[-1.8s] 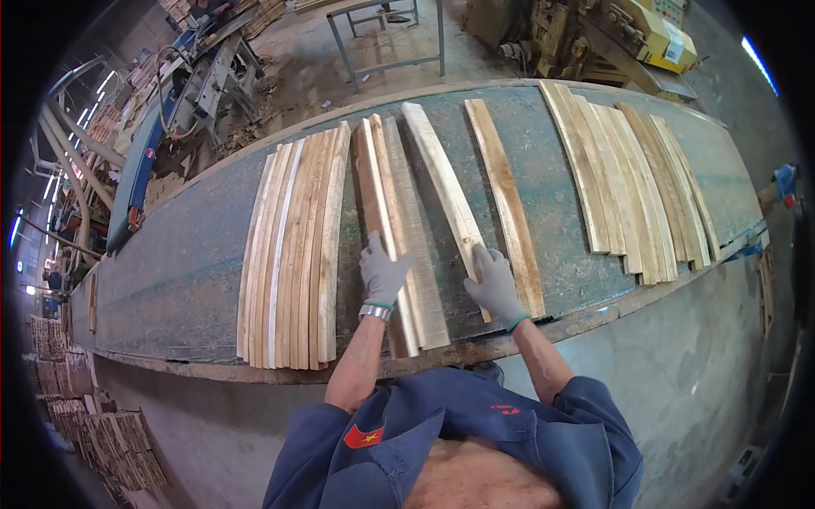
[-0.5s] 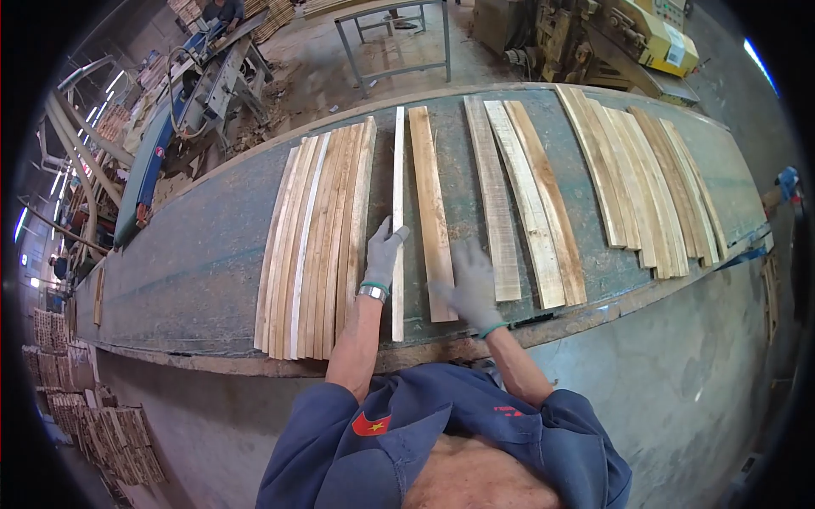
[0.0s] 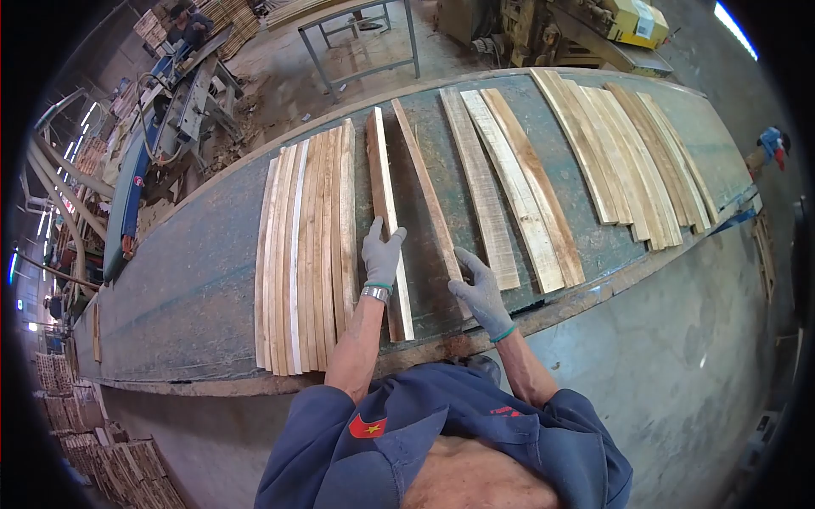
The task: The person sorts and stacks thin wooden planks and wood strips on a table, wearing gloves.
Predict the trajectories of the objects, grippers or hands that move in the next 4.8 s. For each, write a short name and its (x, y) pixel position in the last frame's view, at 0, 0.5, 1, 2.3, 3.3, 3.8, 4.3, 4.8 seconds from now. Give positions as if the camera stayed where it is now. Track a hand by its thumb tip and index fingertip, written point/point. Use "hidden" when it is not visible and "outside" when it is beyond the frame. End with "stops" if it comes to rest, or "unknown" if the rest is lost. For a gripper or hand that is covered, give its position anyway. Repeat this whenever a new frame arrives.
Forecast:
brown wooden plank: (537, 187) (537, 187) (535, 175) (558, 172) (558, 172) hidden hidden hidden
pale wooden plank: (516, 191) (516, 191) (527, 179) (548, 172) stops
grey wooden plank: (481, 191) (481, 191) (498, 179) (533, 175) (533, 175) hidden hidden hidden
tan wooden plank: (433, 204) (464, 200) (490, 183) (522, 176) (522, 176) (522, 176) hidden hidden
brown plank with white edge: (388, 223) (432, 191) (469, 179) (498, 183) (498, 183) (498, 183) (498, 183) hidden
light brown wooden plank: (349, 229) (349, 229) (349, 229) (457, 197) stops
tan wooden slat: hidden (335, 239) (338, 251) (400, 230) (430, 215) stops
golden wooden slat: hidden (325, 242) (327, 254) (352, 242) (403, 229) stops
reddish wooden plank: hidden hidden hidden (311, 252) (308, 258) (317, 254) (349, 246) (353, 236)
brown wooden slat: hidden hidden hidden hidden (307, 257) (313, 256) (329, 258) (333, 256)
light tan wooden plank: hidden hidden hidden hidden hidden (279, 265) (227, 286) (227, 288)
pinkish pale plank: hidden hidden hidden hidden hidden (252, 269) (205, 292) (204, 296)
left hand: (403, 230)/(378, 217) (421, 215)/(421, 202) (330, 238)/(312, 222) (397, 243)/(387, 219) (310, 242)/(291, 224) (280, 278)/(260, 255) (227, 296)/(211, 280) (334, 295)/(328, 264)
right hand: (453, 285)/(457, 250) (421, 263)/(425, 234) (477, 214)/(471, 199) (463, 273)/(473, 248) (334, 301)/(349, 267) (309, 300)/(335, 267) (358, 275)/(370, 259) (366, 274)/(364, 259)

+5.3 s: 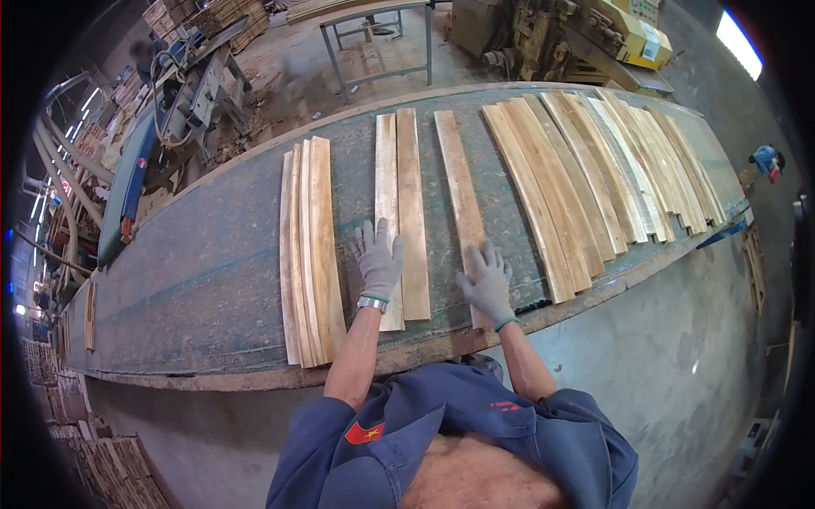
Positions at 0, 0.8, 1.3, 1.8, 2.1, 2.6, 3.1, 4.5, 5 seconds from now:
brown wooden slat: (465, 214) (462, 204) (460, 210) (498, 201) (488, 196) (488, 196) (488, 196) (488, 196) hidden
white-edged wooden slat: (413, 214) (437, 210) (435, 210) (483, 202) (475, 195) (475, 195) (475, 195) (475, 195) hidden
pale-faced wooden slat: (387, 216) (395, 205) (397, 216) (464, 202) (458, 196) (458, 196) (458, 196) (458, 196) hidden
light tan wooden plank: (325, 248) (325, 248) (326, 251) (330, 253) (325, 250) (341, 241) (368, 210) (344, 243) (441, 207)
thin pale-edged plank: (308, 252) (308, 252) (311, 252) (313, 255) (315, 255) (309, 257) (335, 247) (328, 252) (423, 212)
thin tan plank: (297, 255) (297, 255) (299, 253) (303, 258) (309, 256) (301, 258) (322, 248) (323, 251) (408, 213)
pinkish pale plank: (287, 257) (287, 257) (286, 256) (287, 261) (289, 260) (282, 262) (284, 254) (294, 255) (381, 204)
left hand: (405, 240)/(386, 219) (416, 242)/(387, 212) (324, 247)/(300, 226) (310, 261)/(288, 248) (321, 257)/(304, 237) (305, 263)/(297, 246) (341, 261)/(334, 238) (297, 264)/(285, 246) (377, 218)/(381, 202)
right hand: (464, 274)/(476, 245) (443, 288)/(456, 254) (377, 279)/(380, 250) (455, 246)/(458, 226) (324, 301)/(339, 268) (360, 284)/(366, 262) (374, 262)/(386, 238) (357, 302)/(362, 286) (368, 257)/(379, 231)

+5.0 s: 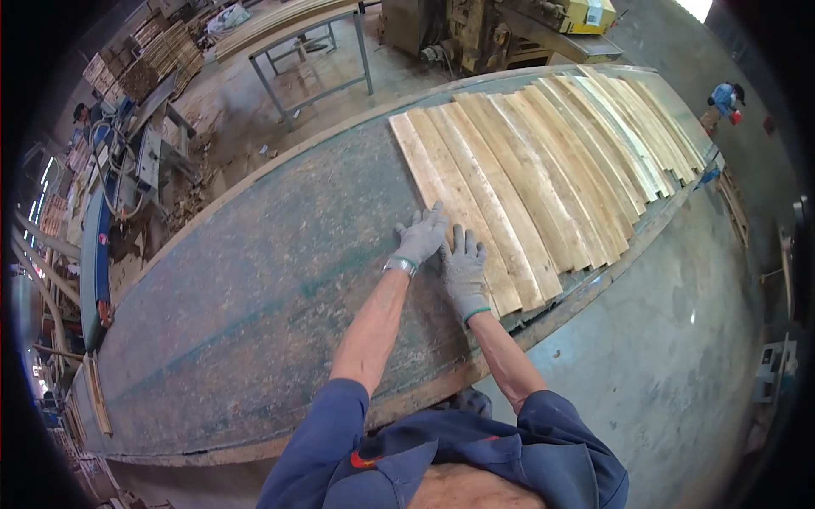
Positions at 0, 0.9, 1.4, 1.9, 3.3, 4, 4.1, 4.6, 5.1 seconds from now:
light tan wooden plank: (509, 200) (491, 201) hidden hidden hidden hidden hidden hidden hidden
pinkish pale plank: (439, 207) (442, 232) hidden hidden hidden hidden hidden hidden hidden
small bundle of brown planks: (95, 397) (95, 397) (95, 397) (95, 397) (100, 438) (135, 431) (135, 432) (136, 431) (132, 426)
left hand: (440, 223)/(433, 206) (311, 320)/(299, 298) outside/(209, 505) (141, 507)/(137, 503) (92, 444)/(95, 447) (123, 456)/(115, 439) (124, 456)/(115, 439) (118, 446)/(111, 432) (125, 450)/(120, 436)
right hand: (436, 266)/(446, 236) (466, 280)/(476, 254) (207, 476)/(190, 460) (156, 442)/(153, 433) (96, 452)/(95, 440) (132, 454)/(131, 449) stops

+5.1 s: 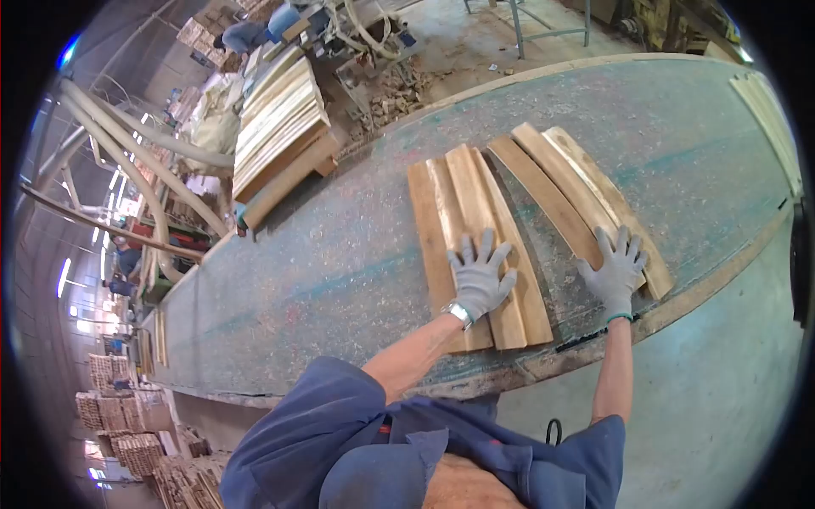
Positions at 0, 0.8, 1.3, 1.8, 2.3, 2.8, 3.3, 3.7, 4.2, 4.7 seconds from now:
small bundle of brown planks: (516, 235) (520, 241) (554, 222) (605, 202) (616, 198) (612, 198) (616, 176) stops
large bundle of wood strips: (280, 134) (280, 134) (280, 134) (280, 134) (280, 134) (280, 134) (280, 134) (268, 221) (296, 218) (305, 270)
left hand: (512, 274)/(504, 244) (441, 269)/(412, 249) (501, 248)/(466, 230) (570, 217)/(538, 196) (605, 309)/(596, 259) (608, 296)/(598, 248) (384, 243)/(381, 224) (232, 201)/(226, 198) (236, 182)/(239, 192) (261, 243)/(264, 256)
right hand: (582, 260)/(599, 229) (573, 260)/(592, 234) (645, 257)/(656, 234) (681, 225)/(683, 213) (664, 287)/(683, 241) (664, 278)/(681, 248) (467, 304)/(463, 275) (376, 289)/(379, 266) (393, 290)/(394, 267) (387, 293)/(407, 265)

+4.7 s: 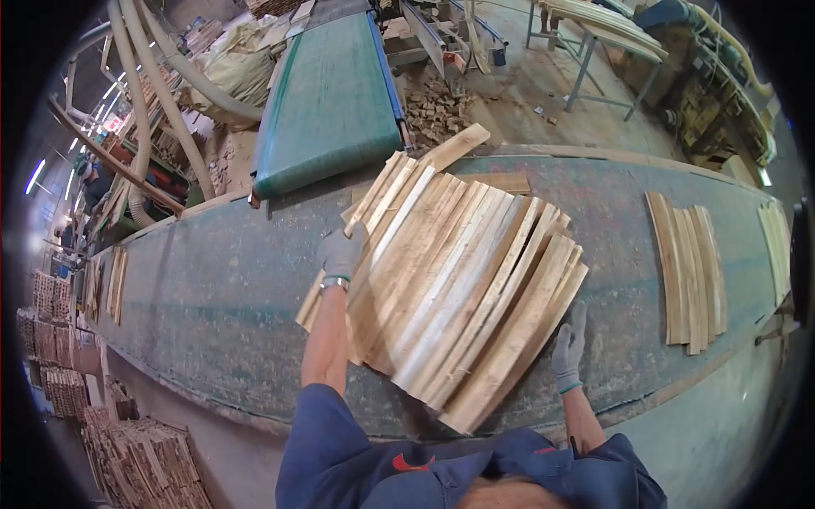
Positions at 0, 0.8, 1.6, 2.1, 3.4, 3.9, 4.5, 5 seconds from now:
large bundle of wood strips: (452, 286) (502, 319) (497, 323) (497, 322) (510, 342) (518, 344) (527, 342) (546, 326)
light wooden board: (448, 153) (425, 170) (383, 210) (365, 255) (339, 310) stops
brown wooden board: (490, 183) (490, 183) (419, 205) (348, 258) (369, 300) stops
cream wooden plank: hidden hidden hidden hidden (616, 323) (650, 312) (656, 297) (664, 300)
light wooden slat: hidden hidden hidden hidden hidden (620, 338) (620, 338) (643, 347)
left hand: (359, 224)/(344, 241) (404, 208)/(387, 183) (386, 270)/(369, 225) (363, 319)/(348, 279) (396, 347)/(365, 322) (587, 356)/(593, 341) (586, 352)/(596, 338) (629, 364)/(629, 335)
right hand: (550, 335)/(572, 310) (593, 332)/(612, 305) (595, 327)/(610, 303) (596, 308)/(610, 287) (590, 347)/(616, 322) (631, 358)/(650, 339) (643, 342)/(656, 331) (651, 321)/(664, 298)

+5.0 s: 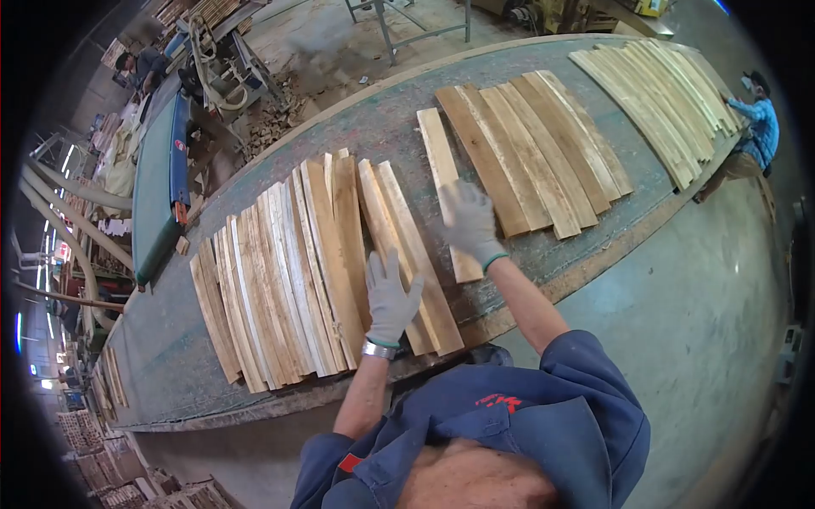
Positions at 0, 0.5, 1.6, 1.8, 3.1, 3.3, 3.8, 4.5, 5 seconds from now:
large bundle of wood strips: (290, 274) (290, 274) (290, 280) (282, 288) (213, 344) stops
cream wooden plank: (447, 191) (482, 153) (498, 161) (498, 161) hidden hidden hidden hidden hidden
light wooden slat: (419, 255) (458, 190) (458, 190) (458, 190) (458, 190) (458, 190) (458, 190) hidden hidden
yellowish wooden slat: (395, 255) (425, 210) (457, 200) (468, 199) stops
knotty tan plank: hidden (354, 246) (354, 246) (351, 254) (322, 268) (366, 243) (406, 196) (418, 214) (418, 214)
smooth tan plank: hidden hidden hidden hidden (299, 285) (323, 260) (345, 231) (327, 266) (327, 276)
dark brown plank: hidden hidden hidden hidden hidden (208, 319) (214, 347) stops
rough pale plank: hidden hidden hidden hidden (263, 300) (279, 280) (294, 269) (285, 281) (264, 298)
greyish wooden slat: hidden hidden hidden hidden (261, 315) (278, 292) (268, 286) (261, 298) (261, 298)
left hand: (416, 278)/(391, 249) (442, 233)/(418, 206) (345, 277)/(316, 243) (340, 274)/(312, 241) (295, 307)/(272, 288) (317, 295)/(302, 272) (286, 297)/(262, 280) (308, 293)/(282, 275) (276, 297)/(260, 290)
right hand: (440, 221)/(449, 189) (494, 192)/(486, 173) (441, 232)/(447, 206) (363, 230)/(377, 202) (315, 252)/(314, 241) (361, 218)/(360, 208) (386, 218)/(388, 189) (360, 312)/(365, 292) (365, 302)/(365, 283)

